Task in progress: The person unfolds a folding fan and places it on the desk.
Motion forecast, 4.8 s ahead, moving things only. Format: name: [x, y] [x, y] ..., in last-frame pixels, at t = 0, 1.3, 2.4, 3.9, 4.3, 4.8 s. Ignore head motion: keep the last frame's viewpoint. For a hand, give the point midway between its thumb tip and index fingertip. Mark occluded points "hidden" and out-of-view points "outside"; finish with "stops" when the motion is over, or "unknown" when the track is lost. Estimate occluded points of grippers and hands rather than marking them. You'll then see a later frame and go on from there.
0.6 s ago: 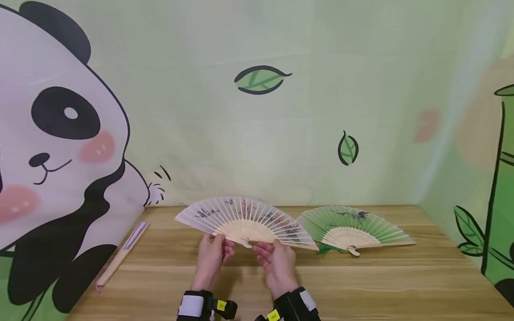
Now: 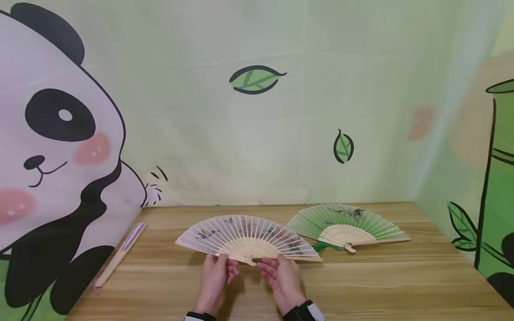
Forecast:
pale folding fan with dark floral print: [249, 238] [245, 247] [249, 250] stops
left hand: [227, 246] [224, 256] [220, 263] [140, 243] [131, 250] [127, 248]
right hand: [272, 246] [268, 256] [271, 258] [189, 251] [168, 264] [151, 275]

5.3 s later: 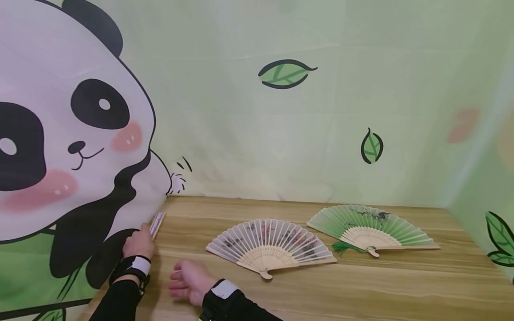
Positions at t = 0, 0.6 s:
white folding fan with red blossoms: [149, 238] [171, 236]
left hand: [153, 231] [173, 229]
right hand: [178, 260] [186, 248]

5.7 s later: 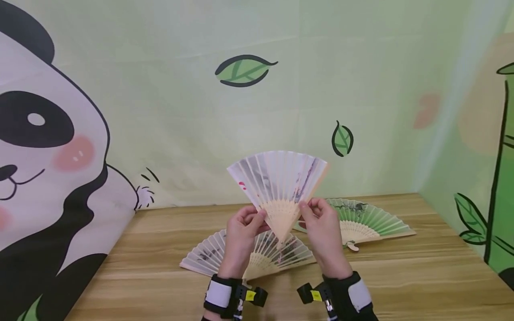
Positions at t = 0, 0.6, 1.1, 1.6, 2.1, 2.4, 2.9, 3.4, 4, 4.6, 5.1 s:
white folding fan with red blossoms: [279, 197] [283, 193] [285, 185] [285, 181] [286, 179] [285, 177] [285, 174] [285, 172] [290, 168] [319, 185] [358, 204]
left hand: [262, 207] [262, 205] [259, 205] [257, 202] [256, 202] [255, 201] [253, 201] [252, 201] [255, 199] [282, 211] [312, 236]
right hand: [296, 201] [303, 198] [310, 196] [314, 195] [317, 195] [317, 195] [319, 194] [319, 194] [326, 196] [356, 200] [393, 214]

